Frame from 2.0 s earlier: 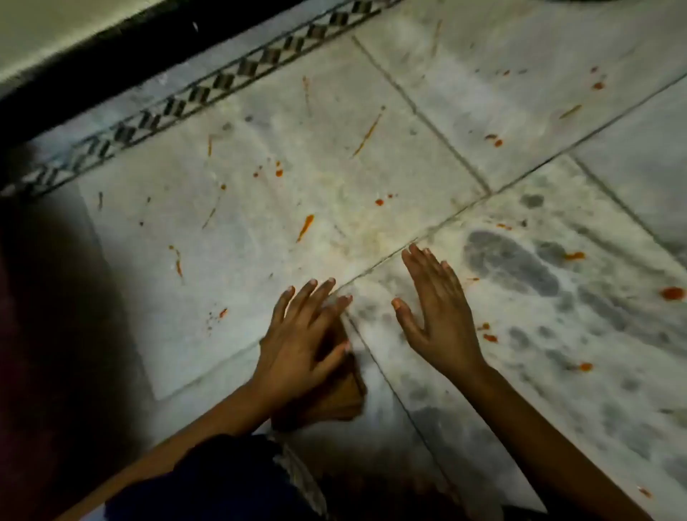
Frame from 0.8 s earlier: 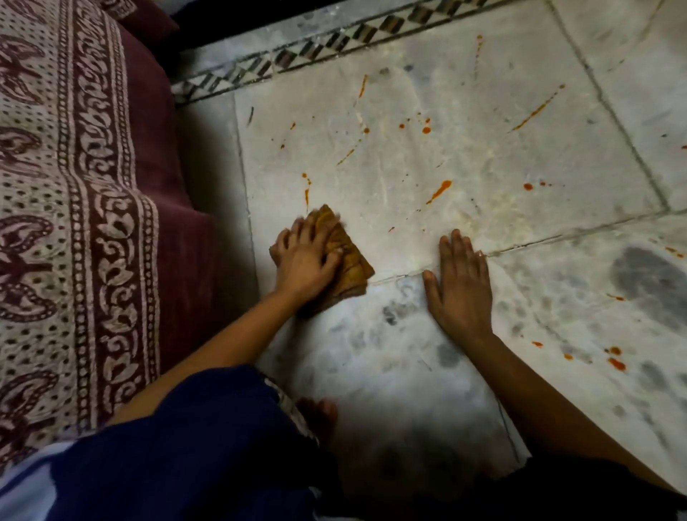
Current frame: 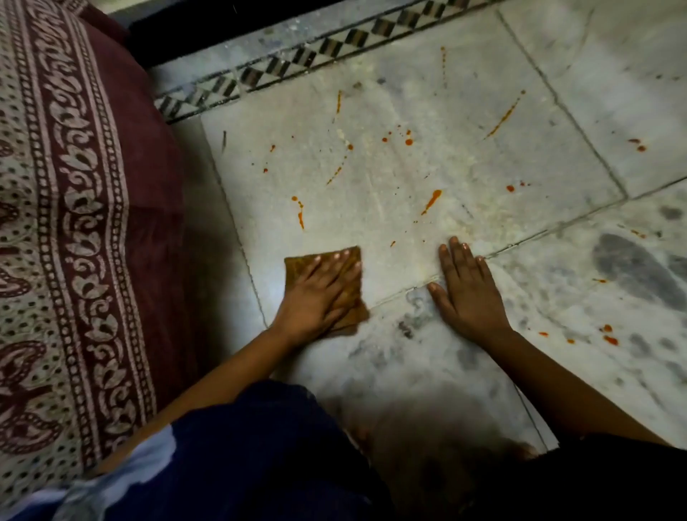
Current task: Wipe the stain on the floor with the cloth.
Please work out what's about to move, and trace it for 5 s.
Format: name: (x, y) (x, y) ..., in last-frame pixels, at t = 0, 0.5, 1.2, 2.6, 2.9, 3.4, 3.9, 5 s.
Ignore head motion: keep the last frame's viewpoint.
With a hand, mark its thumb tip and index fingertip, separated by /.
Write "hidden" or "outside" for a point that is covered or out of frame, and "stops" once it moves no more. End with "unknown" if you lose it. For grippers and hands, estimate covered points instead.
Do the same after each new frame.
folded brown cloth: (326, 292) (372, 274) (397, 207) (309, 221) (309, 243) (293, 227) (264, 178) (292, 120)
left hand: (347, 299)/(353, 261) (392, 280)/(401, 244) (413, 215)/(419, 181) (332, 219)/(322, 185) (330, 245)/(325, 208) (314, 229)/(307, 193) (282, 175)/(268, 148) (311, 118)/(302, 96)
right hand: (432, 282)/(445, 245) (455, 267)/(478, 232) (455, 267)/(478, 231) (412, 256)/(428, 219) (409, 229)/(428, 192) (404, 230)/(424, 193) (400, 197)/(413, 168) (405, 201)/(419, 172)

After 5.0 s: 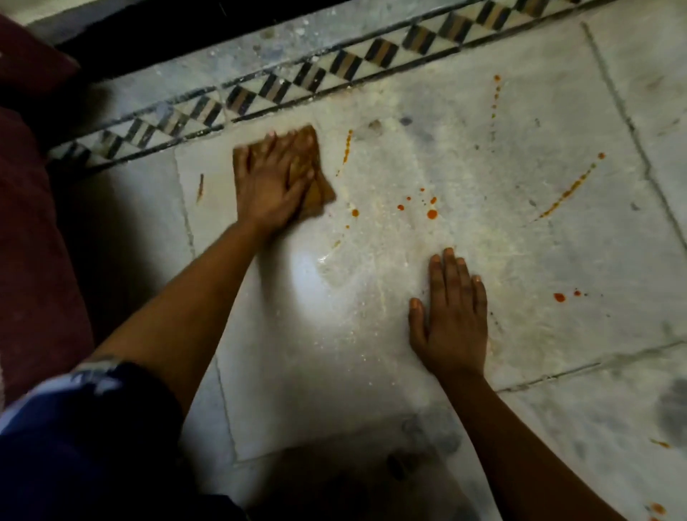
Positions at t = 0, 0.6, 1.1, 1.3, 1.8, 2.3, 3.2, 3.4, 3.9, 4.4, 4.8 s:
folded brown cloth: (282, 175) (335, 130) (331, 165) (333, 263) (421, 213) (420, 220) (462, 206) (436, 154) (458, 105) (526, 99) (573, 146)
left hand: (308, 171)/(300, 135) (366, 131)/(357, 94) (360, 167)/(352, 127) (363, 272)/(368, 226) (453, 228)/(462, 186) (446, 233)/(459, 193) (495, 220)/(496, 177) (469, 158)/(457, 117) (492, 106)/(474, 64) (567, 103)/(554, 63) (613, 163)/(614, 114)
right hand: (417, 296)/(440, 255) (416, 297)/(438, 256) (416, 296)/(438, 255) (417, 297)/(439, 257) (437, 292)/(473, 253) (438, 293)/(474, 254) (588, 298)/(642, 279) (586, 296)/(636, 277) (583, 297)/(633, 279) stops

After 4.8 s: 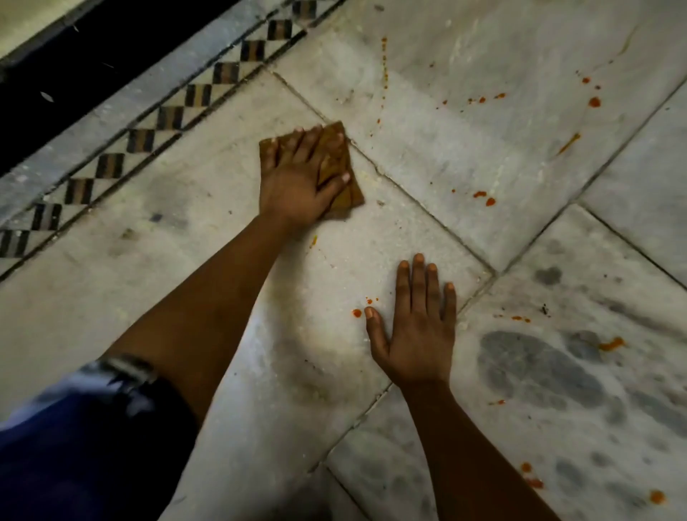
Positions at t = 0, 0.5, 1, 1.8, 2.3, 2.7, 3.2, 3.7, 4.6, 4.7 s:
folded brown cloth: (310, 174) (300, 176) (274, 219) (348, 320) (388, 325) (414, 277) (397, 284) (387, 268) (327, 392) (340, 390)
left hand: (344, 175)/(328, 135) (336, 183)/(320, 139) (304, 210)/(288, 175) (386, 339)/(385, 285) (432, 340)/(426, 287) (459, 283)/(443, 238) (447, 295)/(426, 245) (436, 283)/(415, 226) (357, 376)/(338, 324) (378, 379)/(355, 311)
right hand: (373, 304)/(408, 263) (370, 305)/(407, 263) (367, 310)/(408, 263) (395, 344)/(420, 288) (464, 315)/(467, 269) (463, 311)/(466, 269) (465, 309)/(469, 267) (457, 311)/(469, 266) (478, 358)/(506, 301) (509, 361)/(539, 300)

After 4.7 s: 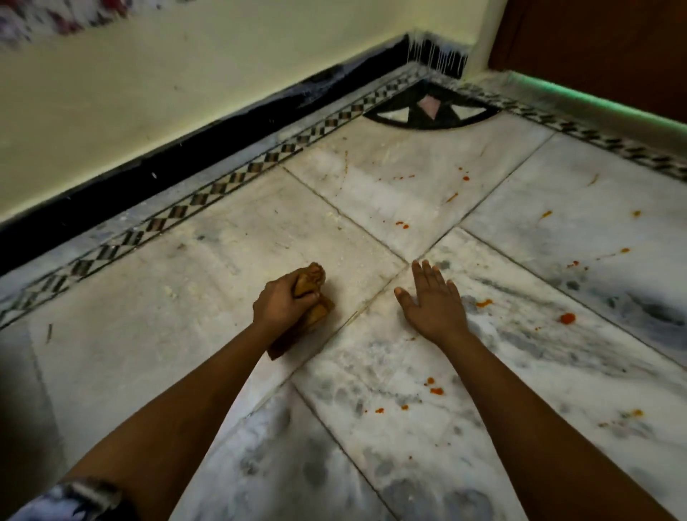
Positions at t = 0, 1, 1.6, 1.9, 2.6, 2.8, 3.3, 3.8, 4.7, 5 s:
folded brown cloth: (301, 308) (388, 210) (394, 210) (373, 200) (367, 215) (350, 192) (345, 192) (326, 186) (353, 164) (382, 166)
left hand: (321, 292)/(313, 266) (403, 200)/(400, 187) (422, 211)/(423, 190) (396, 199)/(395, 180) (386, 221)/(391, 199) (367, 189)/(365, 171) (365, 191)/(357, 170) (346, 186)/(335, 166) (372, 166)/(370, 146) (402, 168)/(399, 148)
right hand: (398, 286)/(416, 257) (431, 246)/(446, 227) (425, 232)/(440, 220) (426, 237)/(441, 226) (425, 233)/(443, 224) (409, 218)/(432, 208) (403, 222)/(430, 209) stops

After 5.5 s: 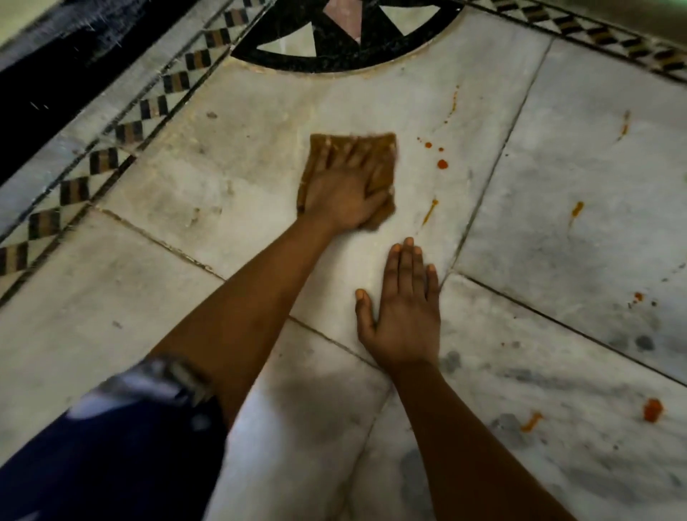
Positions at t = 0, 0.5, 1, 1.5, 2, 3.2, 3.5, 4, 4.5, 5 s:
folded brown cloth: (349, 180) (361, 180) (423, 144) (410, 107) (445, 92) (414, 173) (419, 199) (420, 185) (395, 136) (396, 242)
left hand: (387, 187)/(378, 142) (400, 189)/(399, 142) (466, 147)/(463, 106) (450, 110)/(439, 76) (483, 93)/(476, 60) (452, 171)/(439, 130) (461, 202)/(453, 156) (462, 190)/(455, 148) (436, 140)/(426, 105) (428, 229)/(420, 214)
right hand: (362, 287)/(397, 248) (473, 217)/(507, 185) (471, 216)/(503, 185) (472, 215)/(503, 187) (472, 216)/(503, 186) (477, 215)/(506, 185) (478, 215)/(506, 183) (476, 217)/(503, 188) (475, 217)/(505, 184) (483, 224)/(502, 197)

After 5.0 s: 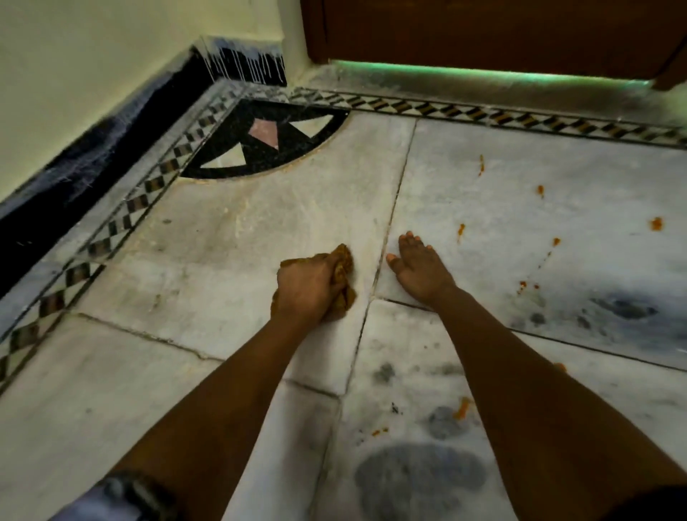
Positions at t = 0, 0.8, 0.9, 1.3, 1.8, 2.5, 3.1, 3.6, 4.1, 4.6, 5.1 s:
folded brown cloth: (322, 284) (495, 501) (517, 520) (542, 519) (482, 474) (544, 390) outside (519, 481) (488, 478) (467, 254) (451, 276)
left hand: (342, 268)/(337, 259) (504, 388)/(525, 426) (532, 418)/(541, 445) (540, 478)/(531, 454) (422, 412)/(449, 425) (628, 349)/(566, 296) outside (440, 422)/(446, 403) (480, 467)/(448, 410) (465, 255)/(458, 222) (480, 271)/(458, 240)
right hand: (388, 256)/(401, 233) (551, 481)/(505, 433) (557, 485)/(520, 445) (567, 490)/(554, 457) (567, 464)/(567, 426) (573, 418)/(512, 394) (654, 440)/(574, 433) (588, 443)/(519, 427) (530, 443)/(516, 435) (611, 339)/(613, 322) (573, 295)/(600, 269)

